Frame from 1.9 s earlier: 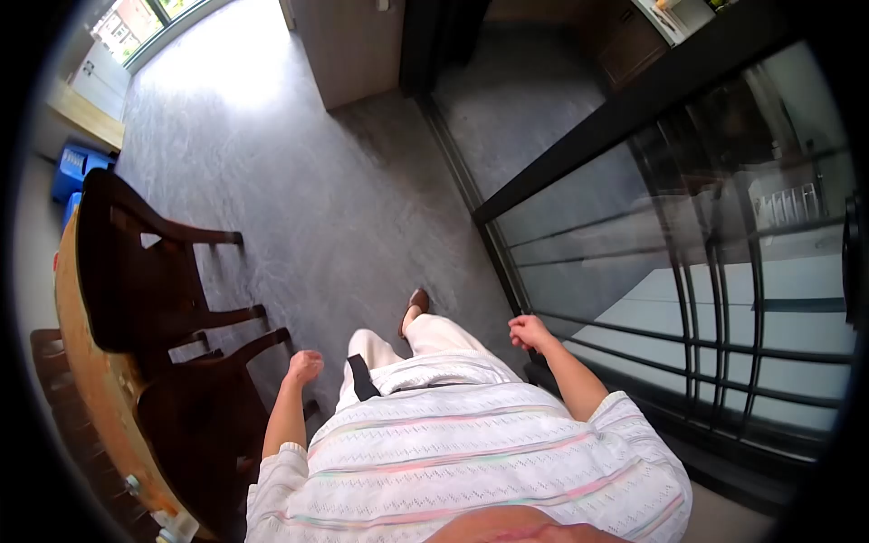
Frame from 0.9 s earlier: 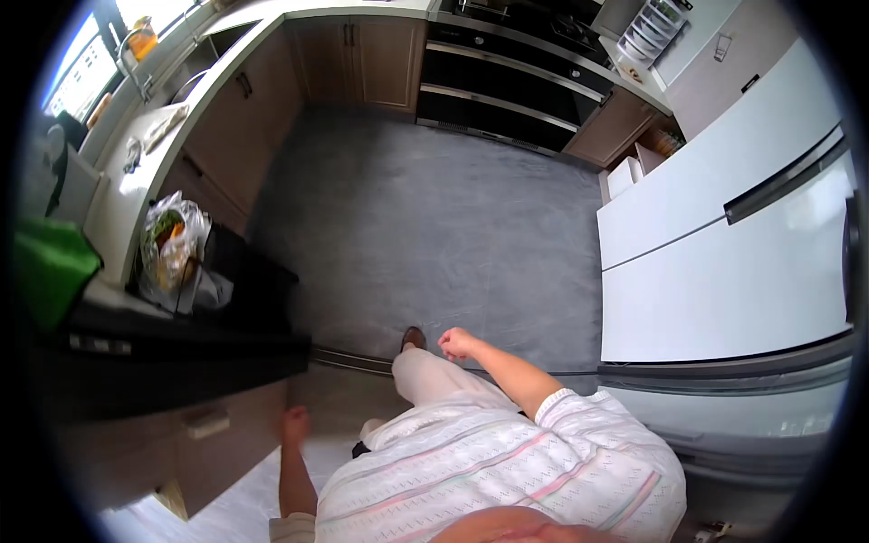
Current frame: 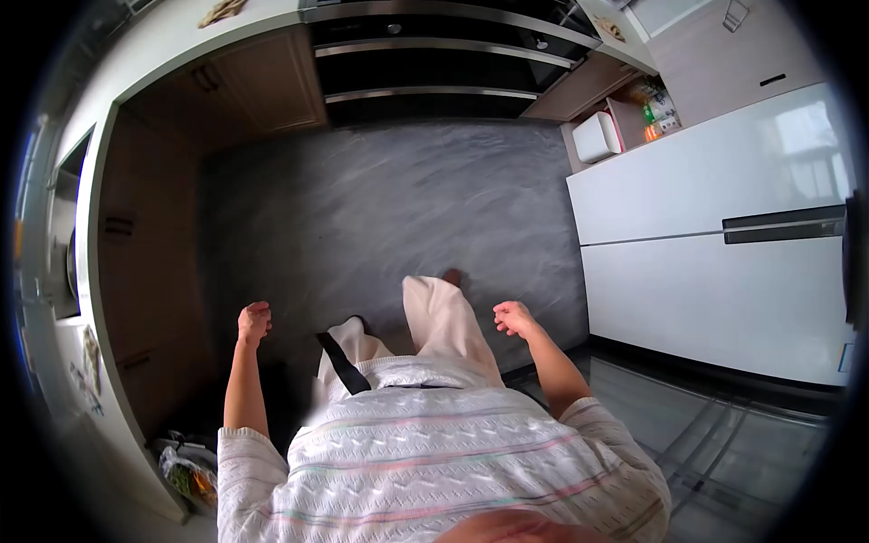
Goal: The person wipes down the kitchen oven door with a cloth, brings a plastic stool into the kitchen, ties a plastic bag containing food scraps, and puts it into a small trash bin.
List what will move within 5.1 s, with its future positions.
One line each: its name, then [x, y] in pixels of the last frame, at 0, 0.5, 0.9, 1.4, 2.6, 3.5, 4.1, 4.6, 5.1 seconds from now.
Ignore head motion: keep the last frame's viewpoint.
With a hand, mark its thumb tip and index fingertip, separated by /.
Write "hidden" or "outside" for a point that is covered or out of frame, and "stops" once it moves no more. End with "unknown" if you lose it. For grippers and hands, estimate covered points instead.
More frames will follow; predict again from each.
beige cleaning cloth: [610, 29] [610, 29] [610, 29] [604, 24] [536, 69] [412, 65] [451, 58] [517, 72] [449, 85]
left hand: [269, 315]/[270, 308] [377, 282]/[377, 285] [377, 217]/[381, 217] [503, 214]/[500, 216] [541, 243]/[538, 246] [509, 165]/[506, 164] [496, 176]/[492, 173] [499, 175]/[496, 171] [501, 171]/[498, 168]
right hand: [498, 312]/[495, 309] [584, 144]/[581, 143] [608, 45]/[610, 47] [594, 22]/[595, 17] [545, 79]/[538, 78] [427, 60]/[413, 66] [472, 51]/[459, 56] [510, 70]/[509, 69] [459, 80]/[448, 84]

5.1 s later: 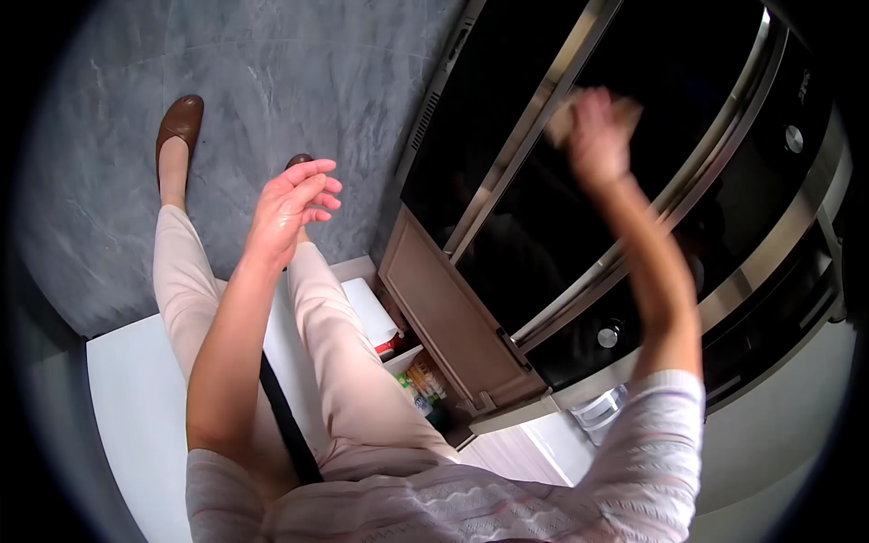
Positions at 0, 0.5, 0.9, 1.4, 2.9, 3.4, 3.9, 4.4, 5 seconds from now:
beige cleaning cloth: [588, 117] [664, 39] [523, 315] [577, 190] outside [475, 60] outside [763, 36] [755, 48]
left hand: [321, 176]/[330, 167] [316, 170]/[326, 161] [300, 166]/[311, 152] [284, 144]/[301, 131] [337, 70]/[344, 69] [328, 61]/[337, 60] [338, 54]/[346, 55] [328, 41]/[339, 40] [321, 38]/[333, 37]
right hand: [586, 143]/[587, 117] [642, 55]/[644, 30] [523, 323]/[511, 305] [585, 203]/[582, 171] outside [467, 65]/[468, 53] outside [747, 34]/[747, 19] [744, 61]/[755, 41]

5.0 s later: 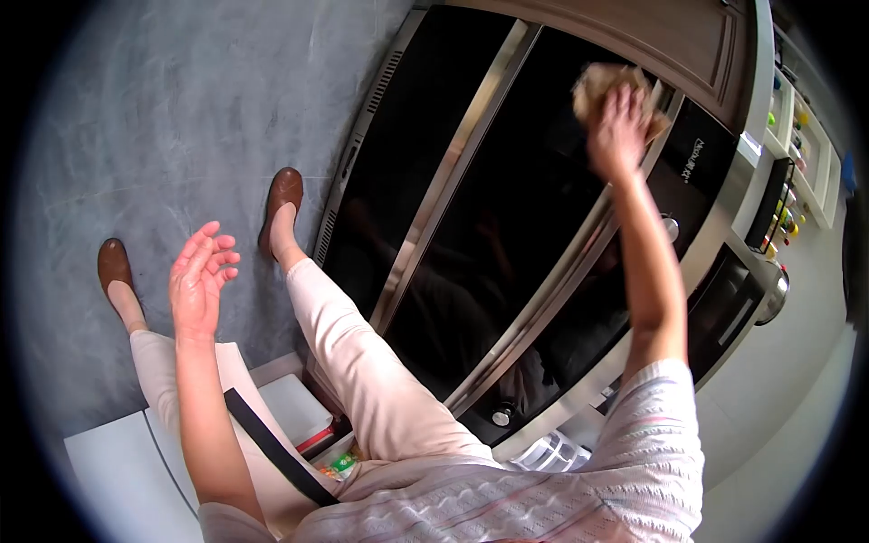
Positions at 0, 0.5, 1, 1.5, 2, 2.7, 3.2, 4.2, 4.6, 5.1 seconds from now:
beige cleaning cloth: [614, 99] [581, 72] [497, 33] [378, 284] [389, 192] [330, 295] [326, 276] [458, 385] [564, 345] [672, 204]
left hand: [205, 239]/[215, 224] [201, 238]/[211, 223] [222, 233]/[230, 224] [210, 237]/[220, 227] [219, 244]/[227, 237] [255, 291]/[260, 283] [228, 254]/[234, 245] [464, 379]/[467, 365] [572, 338]/[577, 328] [668, 204]/[672, 205]
right hand: [599, 119]/[615, 91] [565, 90]/[577, 64] [479, 48]/[491, 23] [380, 297]/[368, 278] [390, 213]/[382, 190] [331, 313]/[323, 298] [338, 265]/[328, 264] [473, 405]/[454, 379] [479, 420]/[467, 407] [522, 360]/[510, 348]

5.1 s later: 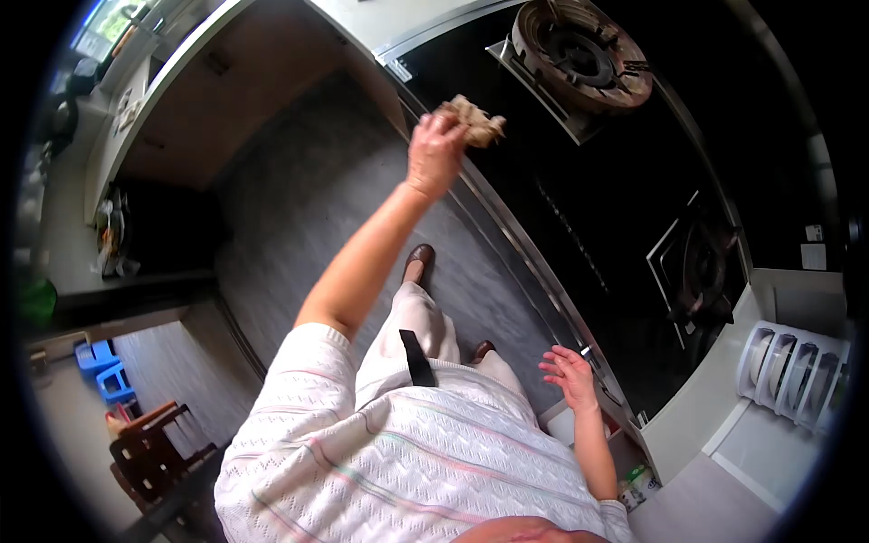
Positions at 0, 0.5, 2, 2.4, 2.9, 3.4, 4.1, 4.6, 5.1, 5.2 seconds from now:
beige cleaning cloth: [470, 124] outside hidden hidden hidden hidden hidden hidden hidden hidden
left hand: [462, 138]/[467, 127] outside outside unknown
right hand: [557, 357]/[553, 349] [495, 318]/[492, 315] [272, 414]/[279, 411] [226, 406]/[234, 404] [167, 400]/[172, 399] [147, 424]/[152, 425] [123, 445]/[126, 444] [107, 398]/[110, 397] [92, 391]/[94, 391] [92, 391]/[94, 390]

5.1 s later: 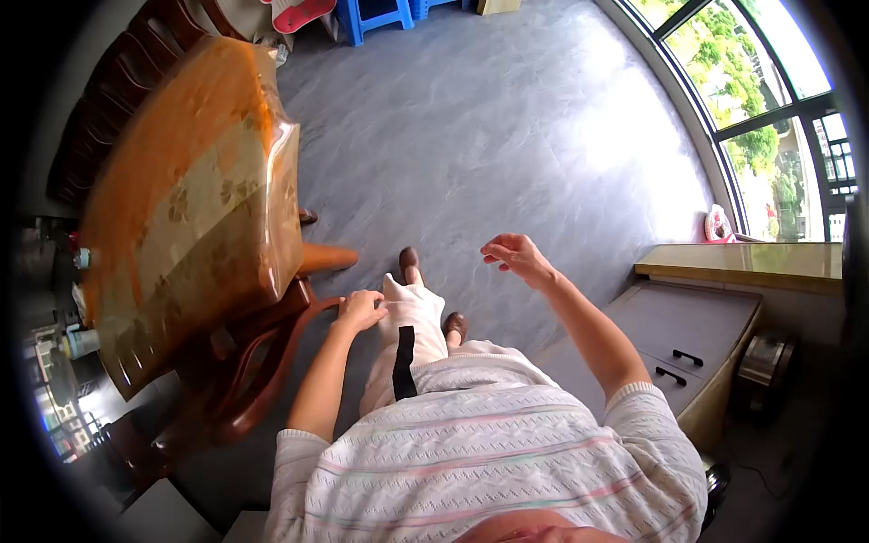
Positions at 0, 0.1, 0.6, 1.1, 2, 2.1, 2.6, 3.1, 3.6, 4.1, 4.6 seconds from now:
small blue plastic stool: [373, 15] [373, 15] [373, 15] [373, 15] outside outside [446, 9] [557, 96] [562, 111] [556, 108] [558, 104]
left hand: [387, 313]/[383, 299] [380, 275]/[377, 264] [397, 74]/[395, 73] [380, 4]/[376, 6] outside outside outside [572, 47]/[571, 50] [599, 39]/[599, 41] [577, 71]/[576, 71] [568, 63]/[566, 63]
right hand: [490, 249]/[486, 254] [481, 205]/[480, 212] [570, 177]/[570, 183] outside/[504, 0] outside/[462, 2] [469, 4]/[466, 9] [538, 36]/[534, 39] [593, 51]/[592, 53] [605, 74]/[613, 84] stops

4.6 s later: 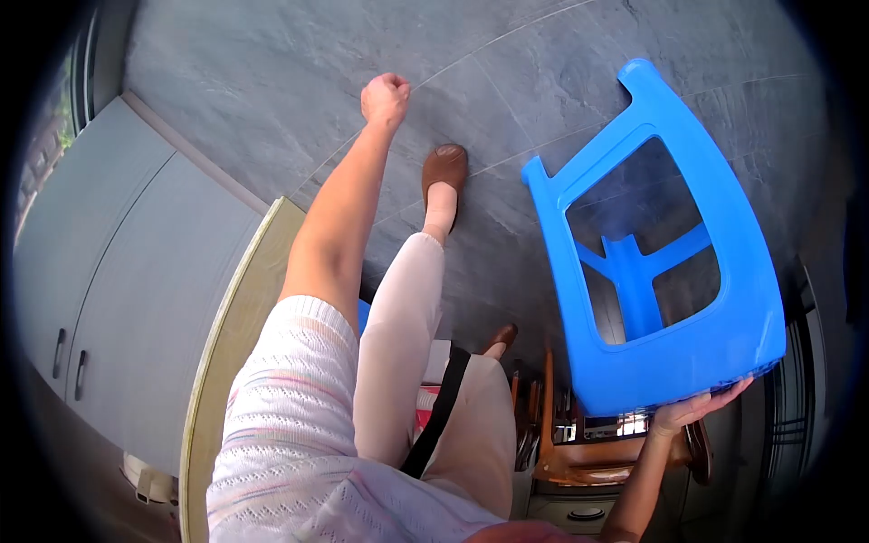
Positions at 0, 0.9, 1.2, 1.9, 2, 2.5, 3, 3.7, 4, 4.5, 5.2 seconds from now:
small blue plastic stool: [659, 265] [680, 296] [681, 289] [672, 290] [670, 289] [677, 289] [669, 384] [671, 387] [697, 390] [749, 408] [782, 392]
left hand: [402, 86]/[400, 87] [368, 411]/[368, 407] [329, 430]/[331, 423] [326, 429]/[326, 423] [344, 438]/[341, 432] [361, 436]/[362, 432] [330, 459]/[338, 450] [741, 451]/[741, 444] [789, 411]/[786, 406] [829, 389]/[828, 388] [807, 421]/[808, 419]
right hand: [713, 395]/[747, 377] [690, 415]/[703, 397] [688, 410]/[703, 394] [690, 404]/[702, 388] [689, 401]/[700, 384] [675, 418]/[679, 397] [630, 485]/[642, 470] [656, 447]/[660, 442] [683, 451]/[689, 445] [745, 458]/[739, 454] [787, 422]/[782, 423]

